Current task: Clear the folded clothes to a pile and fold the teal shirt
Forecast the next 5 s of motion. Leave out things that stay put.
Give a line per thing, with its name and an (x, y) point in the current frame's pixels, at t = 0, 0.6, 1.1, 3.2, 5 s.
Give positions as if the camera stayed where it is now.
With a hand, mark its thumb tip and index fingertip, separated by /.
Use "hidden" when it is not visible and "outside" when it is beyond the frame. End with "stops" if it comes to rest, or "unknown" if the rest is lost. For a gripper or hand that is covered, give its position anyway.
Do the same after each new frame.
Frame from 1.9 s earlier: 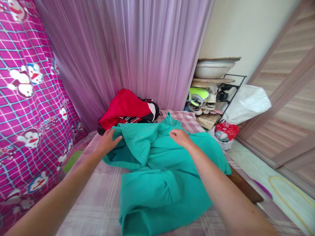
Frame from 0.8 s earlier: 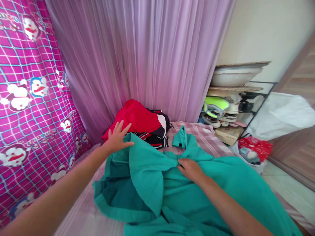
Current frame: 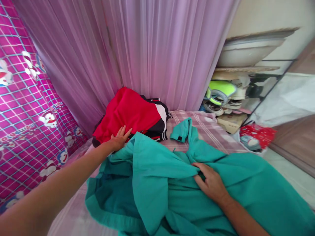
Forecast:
teal shirt: (192, 190) (185, 183) (186, 179) (185, 198) (162, 177)
red, black and white jacket: (133, 117) (133, 114) (132, 114) (132, 104) (132, 104)
left hand: (131, 143)/(132, 129) (131, 134)/(132, 120) (132, 134)/(131, 122) (106, 181)/(107, 164) (105, 149)/(107, 140)
right hand: (195, 173)/(191, 166) (158, 181)/(155, 164) (158, 181)/(155, 164) (233, 159)/(231, 154) (201, 138)/(199, 133)

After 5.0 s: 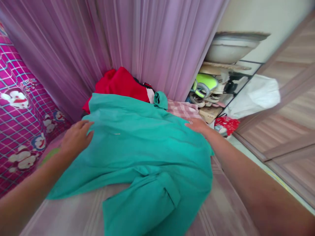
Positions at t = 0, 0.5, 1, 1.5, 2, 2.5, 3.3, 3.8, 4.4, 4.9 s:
teal shirt: (148, 154) (144, 156) (148, 162) (145, 156) (146, 155) (146, 151) stops
left hand: (93, 130)/(95, 122) (102, 182)/(106, 170) (108, 194)/(99, 196) (120, 150)/(120, 141) (115, 156)/(115, 146) (116, 141)/(113, 141) (121, 134)/(118, 126) stops

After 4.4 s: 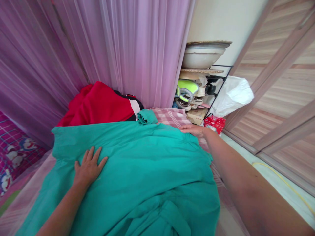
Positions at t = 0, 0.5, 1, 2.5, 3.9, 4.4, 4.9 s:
teal shirt: (135, 176) (134, 176) (132, 175) (133, 182) (135, 165) (126, 170) (131, 175)
left hand: (104, 157)/(100, 147) (105, 156)/(100, 147) (105, 157)/(100, 148) (75, 201)/(76, 184) (118, 142)/(127, 145) outside/(102, 211) outside
right hand: (179, 131)/(177, 133) (179, 129)/(180, 128) (161, 128)/(163, 122) (182, 171)/(180, 162) (200, 180)/(194, 168) (179, 166)/(182, 164) (214, 187)/(211, 188)

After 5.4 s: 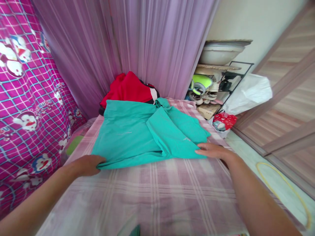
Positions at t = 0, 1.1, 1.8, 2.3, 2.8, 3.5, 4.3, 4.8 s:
teal shirt: (149, 134) (148, 140) (149, 145) (151, 143) (149, 143) (150, 142) (146, 143) (145, 142)
left hand: (95, 168)/(106, 163) (119, 135)/(116, 130) (134, 127)/(133, 123) (105, 130)/(99, 128) (118, 136)/(123, 133) (127, 142)/(130, 137) (112, 139)/(111, 135) (121, 139)/(119, 133)
right hand: (193, 150)/(198, 152) (191, 138)/(193, 133) stops

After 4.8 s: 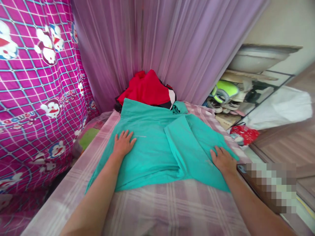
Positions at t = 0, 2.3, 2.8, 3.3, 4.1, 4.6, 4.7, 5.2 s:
teal shirt: (160, 146) (157, 151) (157, 142) (157, 140) (167, 128) (167, 134) (166, 134) (170, 136)
left hand: (136, 139)/(133, 133) (122, 131)/(122, 130) (131, 103)/(133, 97) (136, 88)/(130, 89) (135, 151)/(136, 150) (136, 159)/(138, 159) (132, 162)/(135, 161) (122, 157)/(124, 154)
right hand: (212, 150)/(214, 146) (196, 138)/(196, 133) (191, 112)/(195, 110) (196, 108)/(196, 108) (195, 142)/(196, 140) unknown

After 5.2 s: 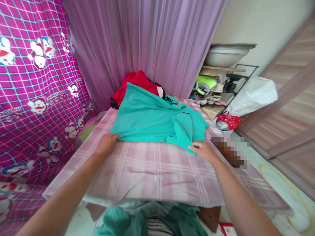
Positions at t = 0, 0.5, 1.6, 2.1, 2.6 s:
left hand: (118, 141)/(119, 140) (118, 143)/(118, 142) (110, 136)/(109, 138) (108, 137)/(105, 143) (145, 134)/(145, 129)
right hand: (187, 146)/(194, 152) (192, 142)/(190, 138) (164, 148)/(164, 148) stops

